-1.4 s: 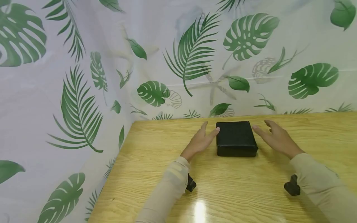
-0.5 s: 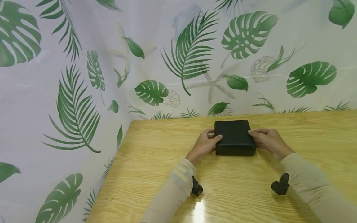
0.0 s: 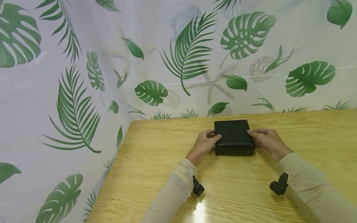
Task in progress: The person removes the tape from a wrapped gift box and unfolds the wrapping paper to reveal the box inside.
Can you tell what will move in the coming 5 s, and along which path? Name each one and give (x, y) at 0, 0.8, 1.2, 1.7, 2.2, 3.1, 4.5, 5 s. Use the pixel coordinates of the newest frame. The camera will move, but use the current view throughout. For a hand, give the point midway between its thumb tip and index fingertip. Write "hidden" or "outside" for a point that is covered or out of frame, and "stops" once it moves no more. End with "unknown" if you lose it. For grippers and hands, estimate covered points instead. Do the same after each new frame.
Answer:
gift box wrapped in black paper: (234, 137) (233, 132) (234, 130) (232, 127) (232, 126) (233, 127) (235, 132) (235, 134)
left hand: (222, 131) (220, 125) (219, 123) (218, 121) (217, 120) (216, 121) (218, 129) (221, 132)
right hand: (248, 128) (249, 124) (250, 122) (250, 121) (252, 120) (252, 120) (252, 127) (251, 131)

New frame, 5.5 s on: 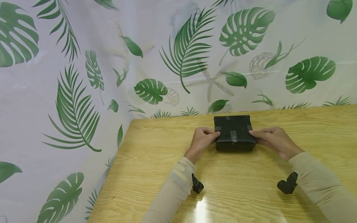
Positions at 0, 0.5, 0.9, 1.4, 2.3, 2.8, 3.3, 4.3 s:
left hand: (221, 132) (219, 135) (221, 135) (223, 127) (238, 134) unknown

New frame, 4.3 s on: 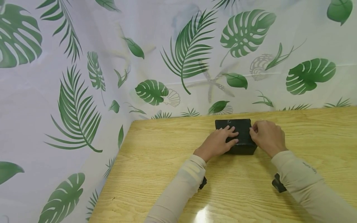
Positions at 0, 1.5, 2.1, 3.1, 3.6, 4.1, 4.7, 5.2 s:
right hand: (251, 129) (259, 130) (260, 129) (252, 129) (244, 140) (245, 139) (244, 134) (244, 134)

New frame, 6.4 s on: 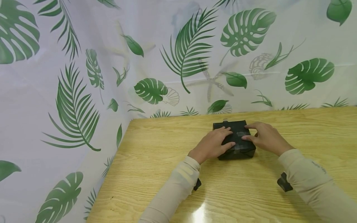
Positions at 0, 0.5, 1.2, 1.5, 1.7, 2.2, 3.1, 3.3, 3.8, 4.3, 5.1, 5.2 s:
right hand: (243, 131) (241, 131) (239, 132) (238, 133) (238, 133) (243, 132) (248, 131) (251, 131) (254, 131) (257, 131) stops

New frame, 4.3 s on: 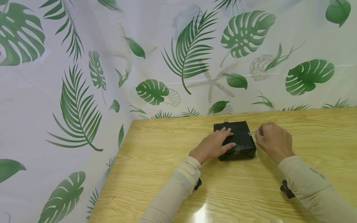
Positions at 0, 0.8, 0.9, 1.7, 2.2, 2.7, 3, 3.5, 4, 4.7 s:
right hand: (258, 131) (259, 130) (259, 129) (256, 130) (247, 143) (247, 141) (245, 140) (246, 139) (244, 139) (244, 135)

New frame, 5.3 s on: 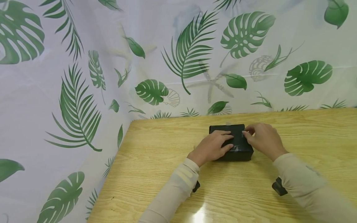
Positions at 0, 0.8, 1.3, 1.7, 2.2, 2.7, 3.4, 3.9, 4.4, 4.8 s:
right hand: (243, 131) (244, 132) (244, 135) (245, 134) (248, 133) (252, 133) (258, 134) (258, 133) (264, 134) (265, 133)

